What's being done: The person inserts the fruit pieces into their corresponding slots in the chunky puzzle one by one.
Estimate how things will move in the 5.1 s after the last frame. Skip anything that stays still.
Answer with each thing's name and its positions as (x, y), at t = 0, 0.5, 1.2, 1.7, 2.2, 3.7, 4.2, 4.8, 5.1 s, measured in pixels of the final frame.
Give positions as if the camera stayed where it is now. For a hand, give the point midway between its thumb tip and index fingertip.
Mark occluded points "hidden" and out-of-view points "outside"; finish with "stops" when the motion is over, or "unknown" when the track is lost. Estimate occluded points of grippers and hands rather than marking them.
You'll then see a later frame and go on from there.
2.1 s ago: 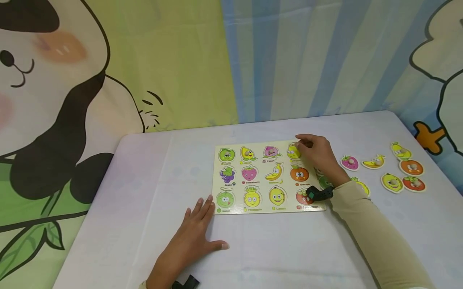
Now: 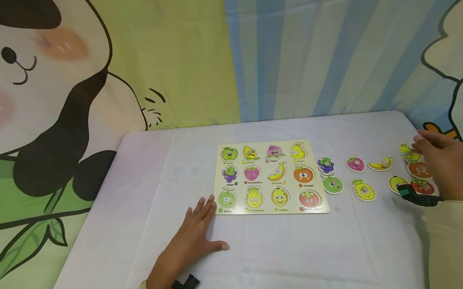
yellow pear puzzle piece: (410, 153) (410, 153) (408, 153) (408, 148) (397, 140) (331, 142) (314, 143) (298, 149) (298, 150)
right hand: (421, 134) (435, 142) (420, 151) (416, 149) (401, 140) (331, 142) (314, 142) (299, 147) (298, 149)

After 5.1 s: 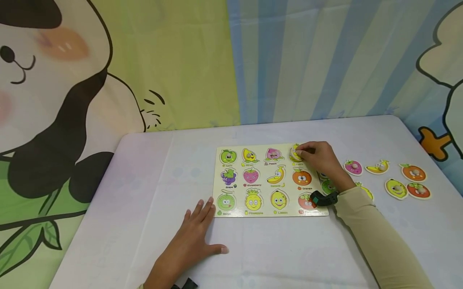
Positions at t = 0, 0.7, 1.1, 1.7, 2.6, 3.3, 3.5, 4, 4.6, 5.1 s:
right hand: (297, 151) (295, 154) (295, 154) (295, 154) (306, 150) (323, 153) (323, 155) (326, 161) (322, 165) (323, 167)

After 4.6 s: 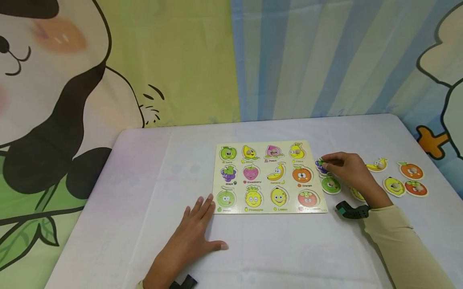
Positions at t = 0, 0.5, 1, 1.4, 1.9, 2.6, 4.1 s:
purple grape puzzle piece: (323, 166) (323, 166) (320, 163) (312, 162) (291, 163) (262, 161) (228, 173)
right hand: (322, 163) (323, 165) (320, 161) (312, 160) (291, 163) (260, 161) (225, 172)

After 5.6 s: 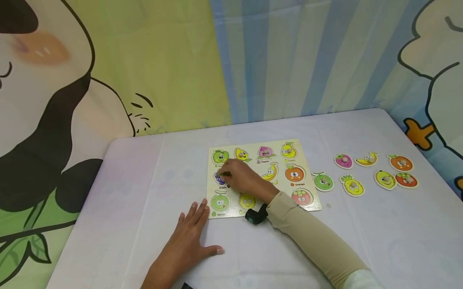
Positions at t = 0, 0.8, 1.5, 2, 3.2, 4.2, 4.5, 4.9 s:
pink strawberry puzzle piece: (344, 161) (344, 161) (344, 161) (344, 161) (344, 161) (342, 161) (338, 160) (327, 159)
right hand: (217, 177) (232, 165) (263, 159) (287, 157) (340, 152) (342, 160) (338, 159) (326, 157)

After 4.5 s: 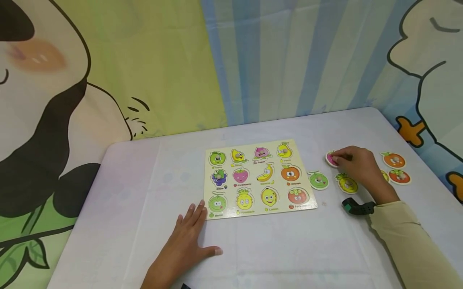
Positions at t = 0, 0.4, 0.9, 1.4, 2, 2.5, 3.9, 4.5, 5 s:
pink strawberry puzzle piece: (333, 159) (322, 157) (305, 157) (284, 158) (256, 165) (241, 171) (240, 176) stops
right hand: (332, 158) (321, 155) (304, 156) (282, 158) (253, 164) (239, 169) (236, 175) stops

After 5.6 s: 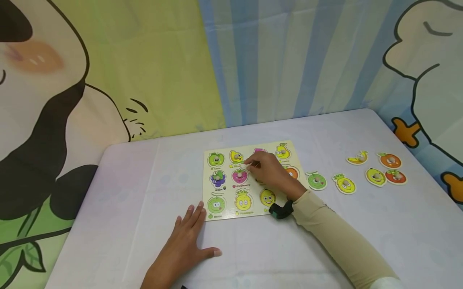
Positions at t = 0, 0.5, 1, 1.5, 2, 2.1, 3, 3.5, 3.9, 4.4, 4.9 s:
yellow banana puzzle piece: (358, 159) (358, 159) (358, 159) (358, 159) (358, 159) (358, 159) (354, 158) (346, 156) (329, 156) (302, 159) (278, 166)
right hand: (244, 167) (270, 156) (296, 151) (327, 149) (359, 150) (362, 151) (357, 160) (347, 156) (329, 156) (302, 160) (278, 167)

